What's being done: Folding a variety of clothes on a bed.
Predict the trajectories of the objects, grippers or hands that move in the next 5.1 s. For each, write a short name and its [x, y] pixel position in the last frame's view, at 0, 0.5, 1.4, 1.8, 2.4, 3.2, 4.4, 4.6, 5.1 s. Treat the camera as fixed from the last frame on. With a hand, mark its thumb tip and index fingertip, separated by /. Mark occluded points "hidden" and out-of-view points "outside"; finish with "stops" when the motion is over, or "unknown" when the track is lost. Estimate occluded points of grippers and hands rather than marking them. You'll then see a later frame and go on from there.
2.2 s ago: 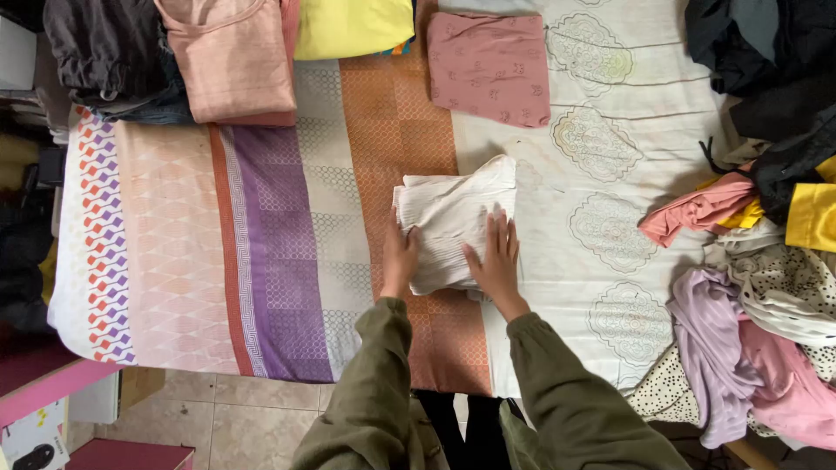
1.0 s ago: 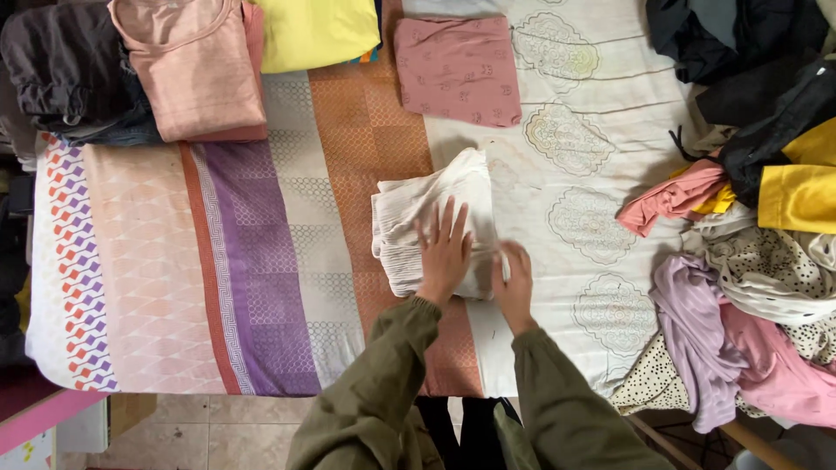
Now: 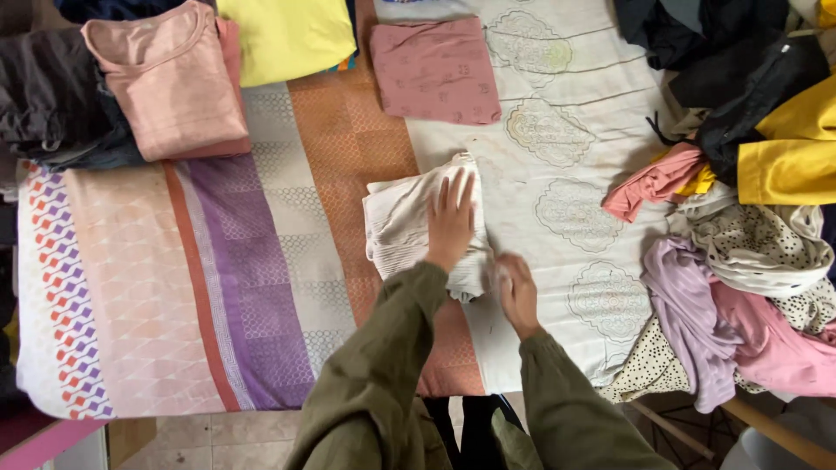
white ribbed garment: [426, 227] [430, 239] [484, 185] [479, 228] [483, 214] [466, 186] [455, 218] [454, 208] [388, 116]
left hand: [472, 206]/[467, 176] [423, 227]/[412, 201] [530, 204]/[514, 174] [548, 260]/[551, 233] [505, 243]/[495, 213] [443, 240]/[445, 228] [430, 209]/[396, 183] [427, 189]/[383, 156] [418, 120]/[467, 94]
right hand: [497, 278]/[493, 264] [428, 233]/[437, 201] [522, 178]/[504, 167] [552, 217]/[526, 214] [527, 227]/[548, 217] [507, 213]/[510, 188] [489, 214]/[499, 200] [491, 199]/[507, 182] [441, 157]/[504, 81]

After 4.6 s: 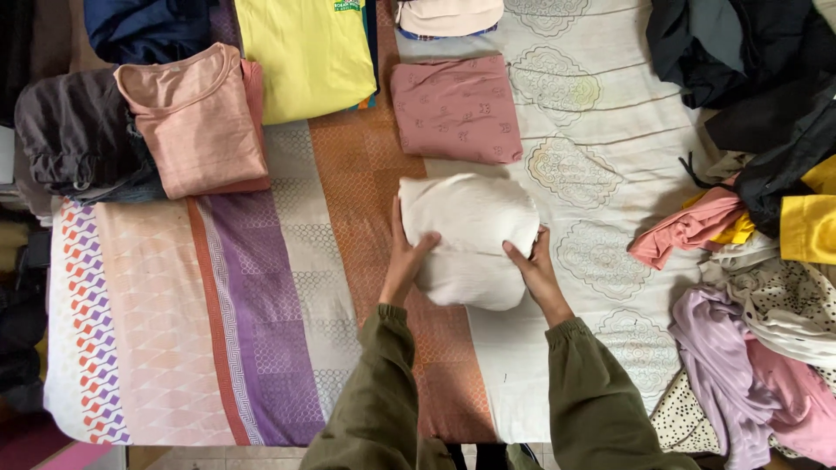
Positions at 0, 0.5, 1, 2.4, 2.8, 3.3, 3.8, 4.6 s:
white ribbed garment: [469, 240] [405, 150] [460, 165] [425, 52] [442, 87] stops
left hand: [438, 236]/[395, 198] [430, 171]/[480, 147] [405, 157]/[366, 153] [426, 119]/[400, 61] [436, 187]/[401, 124] [392, 278]/[345, 225] [638, 420]/[655, 358] outside
right hand: [505, 244]/[522, 225] [452, 207]/[518, 140] [486, 160]/[505, 140] [506, 118]/[513, 88] [546, 190]/[555, 161] [539, 322]/[559, 280] outside outside

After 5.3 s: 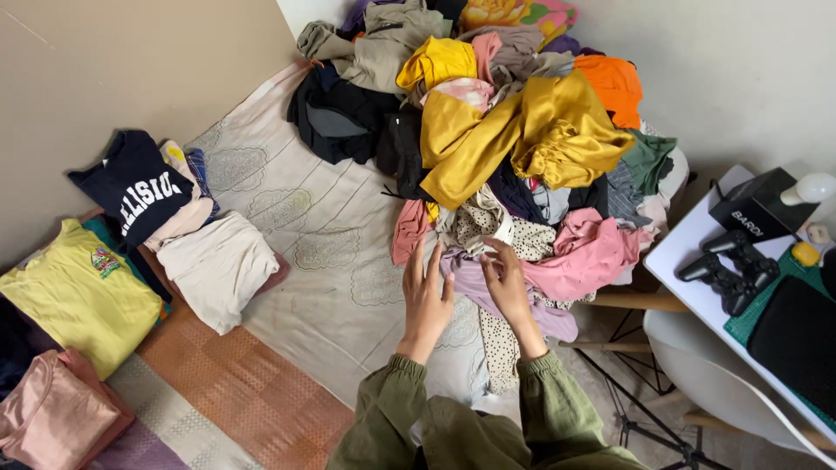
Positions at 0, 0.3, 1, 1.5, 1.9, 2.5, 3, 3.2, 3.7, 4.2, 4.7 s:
mustard yellow satin pants: [522, 136] [522, 136] [522, 136] [545, 145] [535, 151] [390, 297] [351, 319] [361, 325] [345, 333] [308, 326] [288, 370]
left hand: [451, 275]/[439, 241] [447, 271]/[436, 237] [433, 270]/[423, 241] [439, 257]/[428, 229] [450, 254]/[441, 225] [356, 324]/[317, 301] [259, 388]/[260, 380] [263, 402]/[262, 385] [223, 420]/[229, 400] [95, 458]/[89, 442] outside
right hand: [481, 256]/[484, 240] [481, 252]/[485, 240] [443, 237]/[448, 225] [478, 183]/[479, 177] [553, 169]/[580, 158] [350, 319]/[336, 290] [315, 380]/[281, 356] [304, 380]/[295, 364] [274, 401]/[266, 384] [364, 274]/[356, 267] [354, 395]/[346, 392]

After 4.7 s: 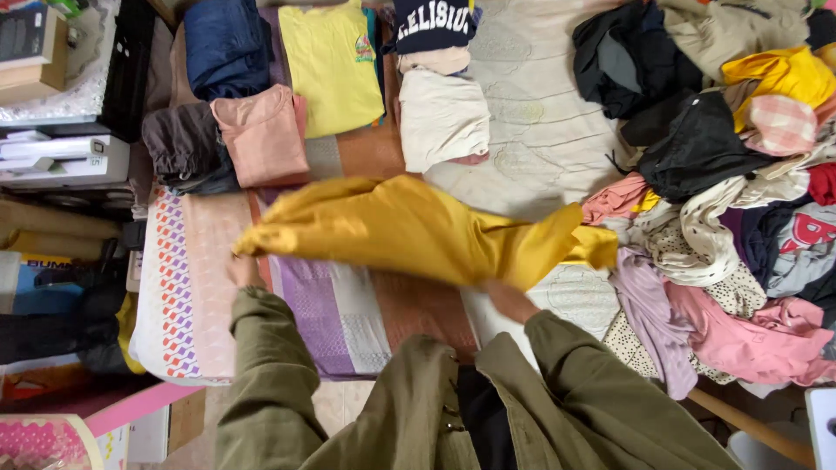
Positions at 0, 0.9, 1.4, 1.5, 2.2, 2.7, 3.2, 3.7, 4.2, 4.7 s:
mustard yellow satin pants: [425, 235] [431, 253] [425, 264] [421, 236] [403, 234] [396, 251] [381, 278] [374, 276] [390, 264] [399, 236]
left hand: [243, 239]/[240, 234] [351, 226]/[342, 210] [337, 221]/[338, 218] [321, 191]/[314, 177] [294, 281]/[268, 294] [290, 304]/[279, 310] [271, 321]/[253, 332] [277, 272]/[244, 269] [286, 235]/[283, 232] [350, 204]/[338, 190]
right hand: [489, 294]/[482, 287] [546, 253]/[568, 233] [542, 235]/[548, 219] [551, 202]/[556, 186] [505, 289]/[512, 289] [563, 292]/[603, 294] [583, 322]/[581, 323] [552, 222]/[552, 219] [589, 212]/[595, 209] [525, 178]/[530, 155]

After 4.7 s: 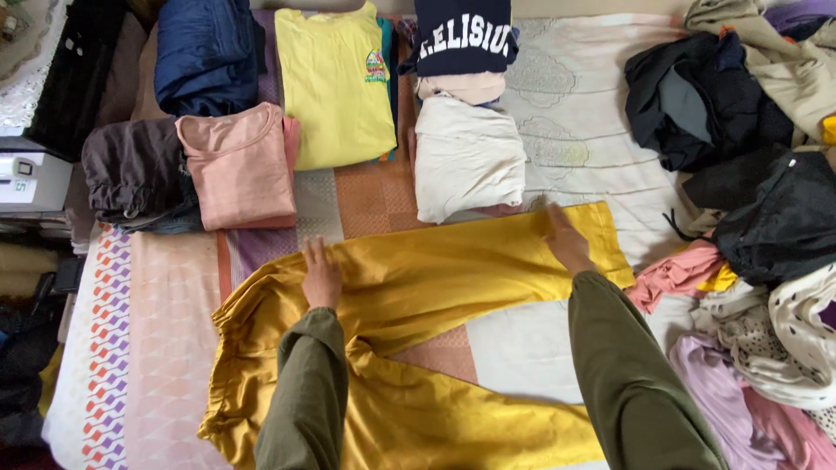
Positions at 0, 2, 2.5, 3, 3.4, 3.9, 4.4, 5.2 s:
mustard yellow satin pants: [385, 320] [409, 291] [414, 276] [401, 277] [437, 254] [434, 306] [372, 300] [357, 300]
left hand: [335, 256]/[323, 238] [244, 312]/[239, 303] [248, 330]/[240, 344] [198, 317]/[206, 305] [216, 293]/[221, 282] [283, 323]/[264, 303] [298, 290]/[321, 287] [303, 305]/[298, 282]
right hand: [546, 233]/[554, 206] [614, 273]/[622, 262] [555, 269]/[559, 270] [624, 226]/[617, 221] [690, 268]/[697, 264] [639, 282]/[686, 286] [407, 332]/[407, 294] [445, 310]/[446, 282]

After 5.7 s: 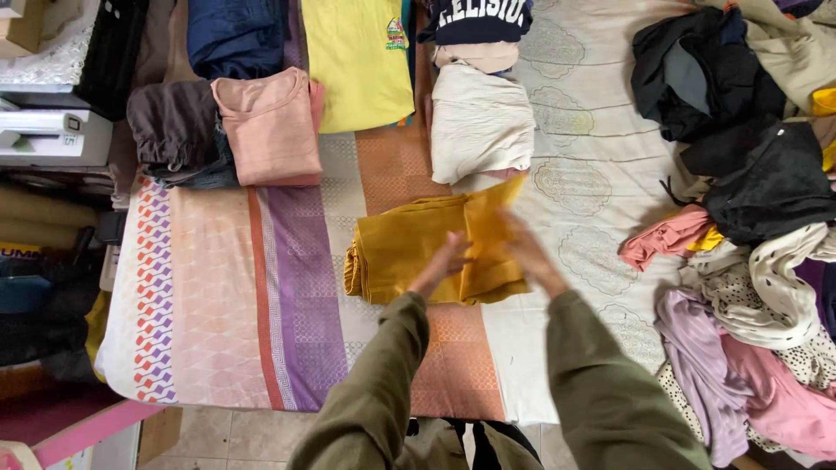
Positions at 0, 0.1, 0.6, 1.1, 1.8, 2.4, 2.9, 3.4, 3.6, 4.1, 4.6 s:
mustard yellow satin pants: [434, 248] [411, 251] [405, 254] [399, 258] [389, 260] [422, 258] [511, 321] [519, 327] [525, 286] [528, 263] [515, 119]
left hand: [454, 241]/[462, 236] [435, 231]/[444, 223] [383, 256]/[357, 228] [366, 293]/[365, 282] [366, 261]/[341, 255] [462, 265]/[462, 215] [493, 281]/[521, 232] [473, 264]/[452, 241] [469, 280]/[491, 275] [486, 255]/[476, 220] [470, 153]/[444, 113]
right hand: [499, 250]/[499, 210] [445, 268]/[452, 226] [423, 309]/[411, 280] [423, 303]/[427, 275] [411, 276]/[426, 247] [479, 254]/[455, 247] [505, 313]/[541, 250] [547, 304]/[562, 244] [591, 283]/[596, 230] [582, 251]/[607, 213] [568, 132]/[570, 106]

